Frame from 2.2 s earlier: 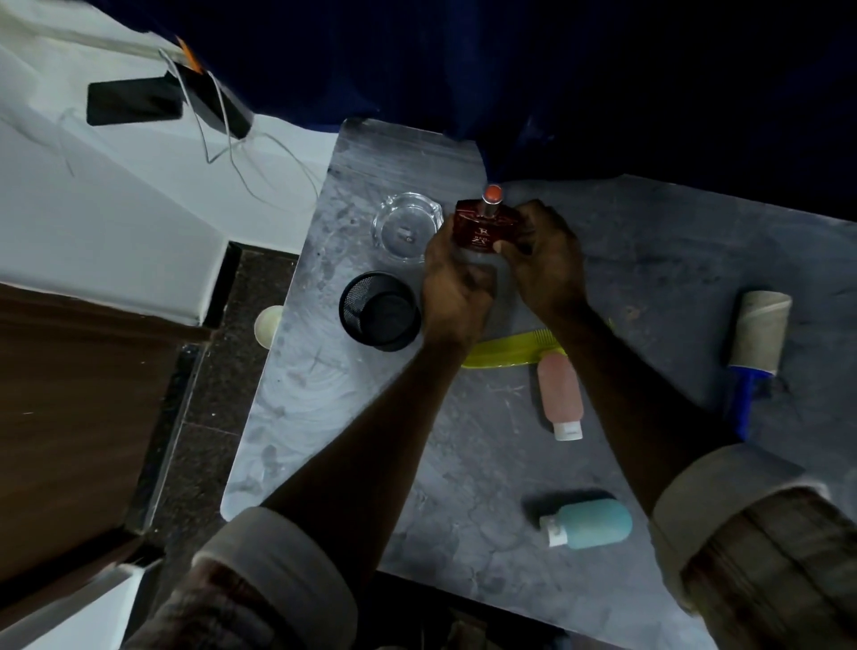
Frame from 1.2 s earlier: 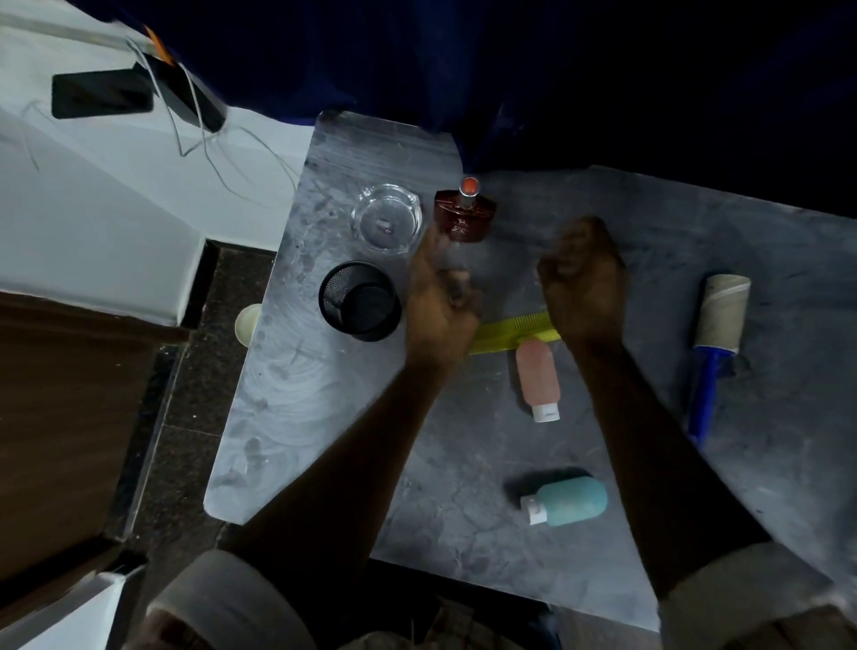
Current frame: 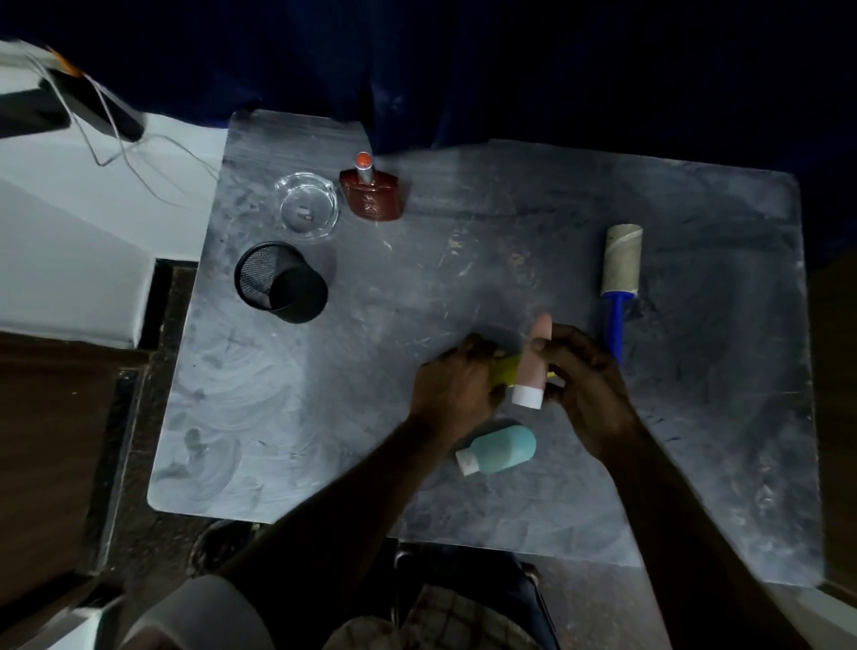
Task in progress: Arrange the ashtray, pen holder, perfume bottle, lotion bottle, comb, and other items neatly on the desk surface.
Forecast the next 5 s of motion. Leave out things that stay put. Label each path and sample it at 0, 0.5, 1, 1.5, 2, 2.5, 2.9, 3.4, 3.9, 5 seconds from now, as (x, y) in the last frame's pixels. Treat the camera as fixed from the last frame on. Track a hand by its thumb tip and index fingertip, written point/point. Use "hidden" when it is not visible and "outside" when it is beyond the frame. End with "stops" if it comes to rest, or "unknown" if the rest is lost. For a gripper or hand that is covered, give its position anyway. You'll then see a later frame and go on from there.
pink lotion bottle: (533, 362) (410, 261) (361, 234) (367, 241) stops
teal lotion bottle: (498, 450) (498, 450) (498, 450) (498, 450) (498, 450) (498, 450) (504, 446) (490, 428) (371, 289) (364, 286)
left hand: (503, 380)/(495, 348) (405, 291)/(385, 252) (383, 271)/(345, 226) (384, 276)/(350, 231) (381, 275)/(345, 229) (434, 399)/(439, 376) (498, 459)/(492, 432) (485, 446)/(476, 411) (384, 322)/(354, 281) (386, 323)/(344, 277)
right hand: (533, 347)/(533, 335) (417, 269)/(412, 243) (370, 237)/(363, 213) (376, 241)/(370, 218) (378, 248)/(375, 215) (502, 376)/(502, 349) (518, 457)/(540, 455) (495, 444)/(519, 426) (384, 295)/(383, 276) (376, 291)/(377, 264)

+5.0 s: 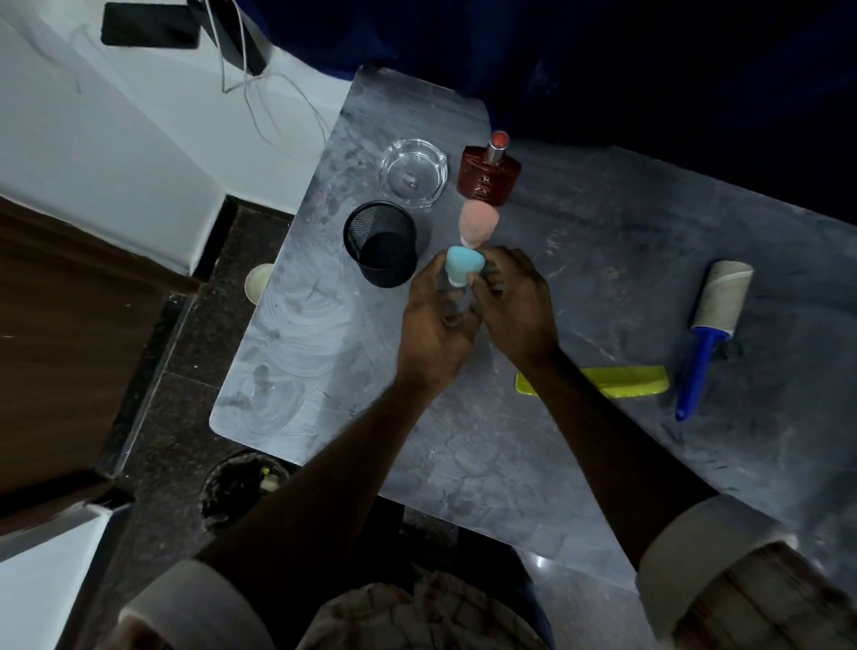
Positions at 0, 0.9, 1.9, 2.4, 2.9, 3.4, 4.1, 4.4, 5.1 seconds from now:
yellow comb: (600, 382) (600, 382) (608, 386) (566, 300) (517, 262) (512, 255) stops
left hand: (479, 306)/(448, 252) (495, 358)/(491, 323) (566, 397)/(558, 381) (539, 350)/(532, 342) (505, 331)/(490, 312) (494, 326)/(484, 309) (494, 327)/(484, 309) (495, 329)/(484, 311) (672, 395)/(663, 373)
right hand: (478, 272)/(482, 247) (560, 330)/(572, 303) (626, 426)/(633, 410) (593, 292)/(608, 282) (535, 252)/(547, 231) (533, 236)/(544, 214) (529, 236)/(544, 212) (529, 235)/(559, 202) (701, 363)/(706, 377)

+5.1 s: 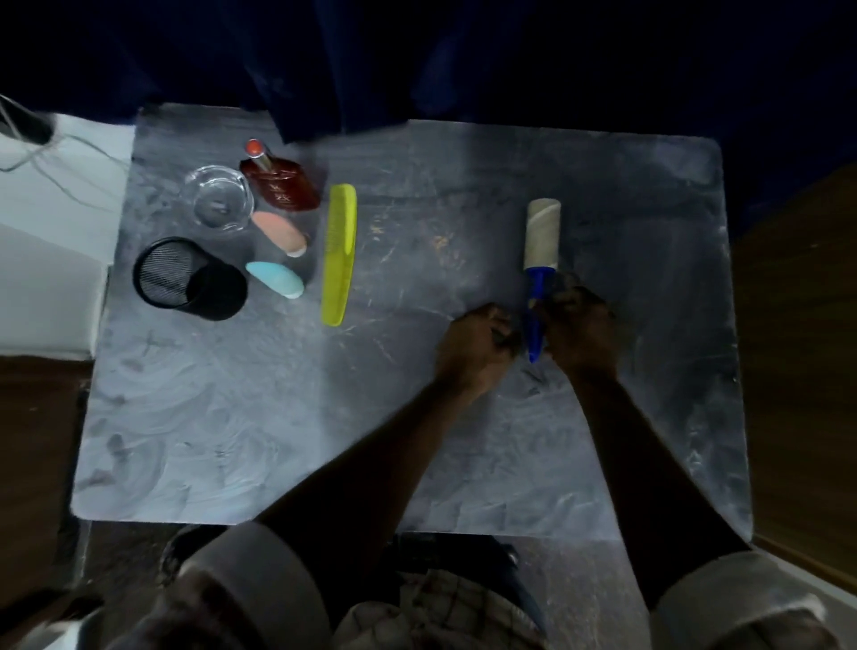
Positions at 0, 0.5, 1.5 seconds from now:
lint roller with blue handle: (540, 268) (447, 261) (383, 255)
left hand: (518, 340)/(510, 322) (431, 339)/(429, 314) (370, 337)/(363, 297)
right hand: (532, 303)/(542, 314) (437, 308)/(442, 309) (373, 283)/(386, 287)

